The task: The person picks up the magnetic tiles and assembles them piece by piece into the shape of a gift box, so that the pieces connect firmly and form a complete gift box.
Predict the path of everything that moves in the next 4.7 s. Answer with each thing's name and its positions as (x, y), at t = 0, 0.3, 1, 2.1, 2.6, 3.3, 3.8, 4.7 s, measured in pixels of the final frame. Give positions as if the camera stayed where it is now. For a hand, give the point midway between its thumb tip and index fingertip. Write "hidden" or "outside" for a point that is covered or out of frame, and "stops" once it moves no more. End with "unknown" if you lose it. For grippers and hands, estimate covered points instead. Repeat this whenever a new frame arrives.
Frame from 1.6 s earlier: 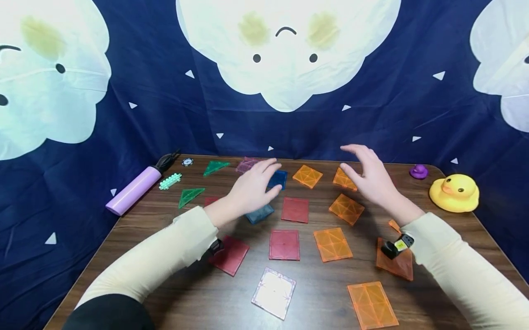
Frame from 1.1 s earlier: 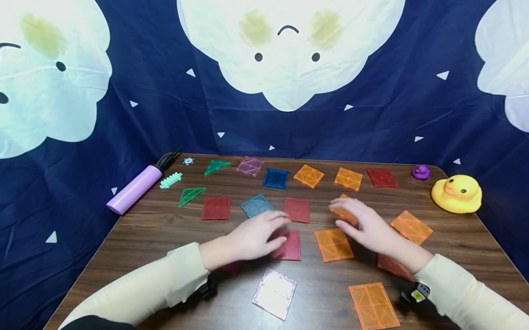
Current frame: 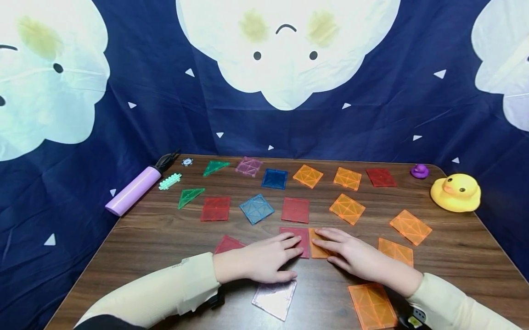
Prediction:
orange square magnetic tile: (347, 209) (347, 209) (343, 207) (322, 212) stops
right hand: (314, 251) (313, 250) (333, 210) (314, 220) (312, 227) (312, 236) (309, 235) (389, 226)

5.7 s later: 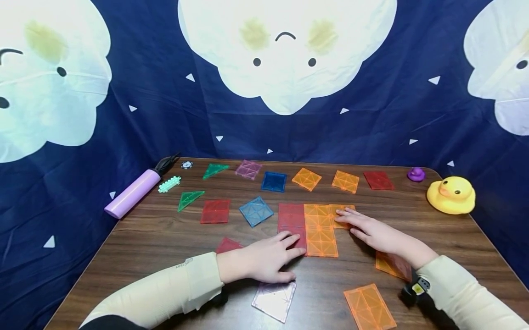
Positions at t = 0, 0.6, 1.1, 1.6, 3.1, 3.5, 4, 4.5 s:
orange square magnetic tile: (393, 262) (393, 262) (391, 258) (358, 245) (347, 243) stops
right hand: (336, 226) (368, 236) (377, 264) (347, 253) (328, 240) (327, 239) unknown

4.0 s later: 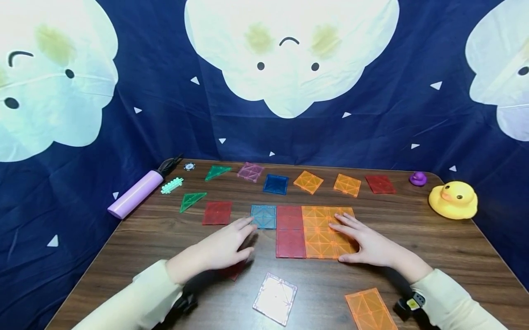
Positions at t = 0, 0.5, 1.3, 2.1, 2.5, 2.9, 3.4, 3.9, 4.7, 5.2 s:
red square magnetic tile: (231, 267) (237, 254) (262, 244) stops
orange square magnetic tile: (308, 182) (308, 182) (308, 182) (308, 182) (308, 182) (308, 182) (306, 182) (311, 189) (311, 197) (313, 195)
left hand: (248, 240) (236, 274) (258, 260) (258, 254) (272, 245) (278, 246) unknown

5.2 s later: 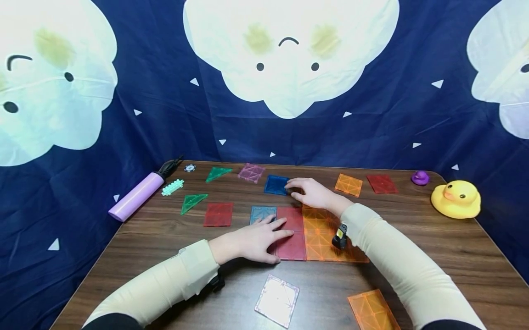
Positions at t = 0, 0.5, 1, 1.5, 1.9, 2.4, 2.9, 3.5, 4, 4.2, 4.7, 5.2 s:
dark blue square magnetic tile: (277, 185) (276, 185) (282, 191) (288, 198) stops
orange square magnetic tile: (374, 312) (374, 312) (374, 312) (374, 312) (374, 312) (374, 312) (374, 312) (374, 312) (373, 311) (361, 310) (335, 286) (326, 275)
right hand: (282, 191) (268, 192) (276, 198) (282, 206) (289, 206) (320, 229) (323, 243) (322, 241) unknown

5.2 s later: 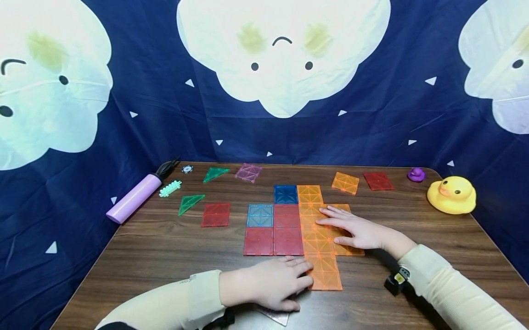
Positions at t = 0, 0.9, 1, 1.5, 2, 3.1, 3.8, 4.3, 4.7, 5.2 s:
orange square magnetic tile: (340, 213) (340, 213) (340, 213) (340, 213) (340, 213) (339, 214) (333, 209) stops
orange square magnetic tile: (348, 244) (348, 244) (348, 244) (348, 244) (348, 244) (347, 240) (340, 235) (337, 234) stops
orange square magnetic tile: (323, 272) (322, 273) (322, 273) (322, 273) (322, 273) (322, 273) (324, 270) (325, 261) (325, 250) (323, 250)
pale purple square magnetic tile: (277, 315) (279, 301) (280, 298) (292, 276) (298, 283) hidden hidden hidden hidden hidden
left hand: (300, 297) (273, 310) (276, 306) (288, 283) (301, 281) (309, 280) (310, 276) (307, 267) (303, 248) (300, 229)
right hand: (319, 232) (318, 233) (319, 233) (319, 233) (317, 230) (343, 209) (334, 203) (327, 204) stops

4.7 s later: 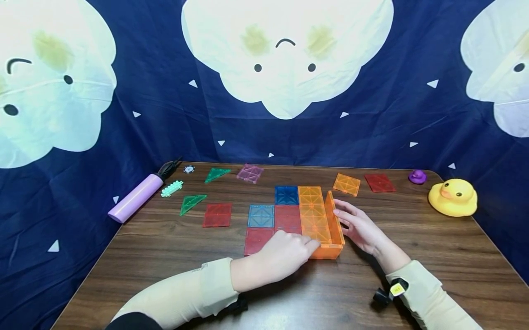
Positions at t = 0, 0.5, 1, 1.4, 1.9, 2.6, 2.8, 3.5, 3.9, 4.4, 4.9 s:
red square magnetic tile: (288, 241) (288, 241) (288, 241) (288, 241) (288, 241) (288, 241) (288, 241) (289, 241) (280, 234) (275, 221) (274, 216)
orange square magnetic tile: (317, 237) (317, 237) (317, 237) (317, 237) (317, 237) (317, 237) (317, 237) (316, 238) (309, 238) (290, 235) (276, 233)
red square magnetic tile: (288, 216) (288, 216) (288, 216) (288, 216) (288, 216) (288, 216) (288, 216) (288, 216) (288, 212) (294, 210) (300, 214)
orange square magnetic tile: (313, 216) (313, 216) (313, 216) (313, 216) (313, 216) (313, 216) (313, 216) (313, 216) (314, 217) (312, 224) (304, 232)
orange square magnetic tile: (331, 209) (331, 209) (330, 209) (330, 209) (330, 209) (330, 209) (331, 208) (331, 209) (330, 218) (321, 233) (309, 247)
orange square magnetic tile: (337, 234) (338, 233) (337, 234) (337, 234) (337, 233) (337, 233) (337, 233) (337, 233) (327, 242) (296, 251) (277, 249)
light blue square magnetic tile: (261, 216) (261, 216) (261, 216) (261, 216) (265, 210) (273, 205) (274, 205) (274, 205) (274, 200) (287, 192) (299, 194)
red square magnetic tile: (257, 240) (257, 240) (257, 240) (258, 242) (263, 239) (273, 233) (273, 232) (273, 232) (265, 222) (266, 202) (273, 196)
orange square magnetic tile: (310, 195) (310, 195) (310, 195) (310, 195) (310, 195) (310, 195) (310, 195) (309, 195) (318, 198) (332, 213) (332, 231)
dark blue square magnetic tile: (286, 195) (286, 195) (286, 195) (286, 195) (286, 195) (286, 195) (286, 195) (286, 196) (294, 193) (314, 198) (326, 213)
orange square magnetic tile: (326, 251) (324, 251) (324, 251) (324, 251) (324, 251) (324, 251) (324, 251) (324, 252) (307, 253) (275, 245) (259, 232)
pale purple square magnetic tile: hidden hidden (290, 251) (290, 251) (290, 251) (290, 251) (290, 251) (290, 251) (275, 242) (260, 221) (259, 206)
left hand: (305, 249) (301, 229) (242, 208) (240, 211) (251, 214) (266, 219) (263, 221) (267, 230) (257, 224) (250, 201) (253, 188)
right hand: (328, 206) (328, 206) (328, 207) (328, 207) (328, 207) (328, 207) (328, 205) (322, 192) (325, 200) (328, 221) (320, 237)

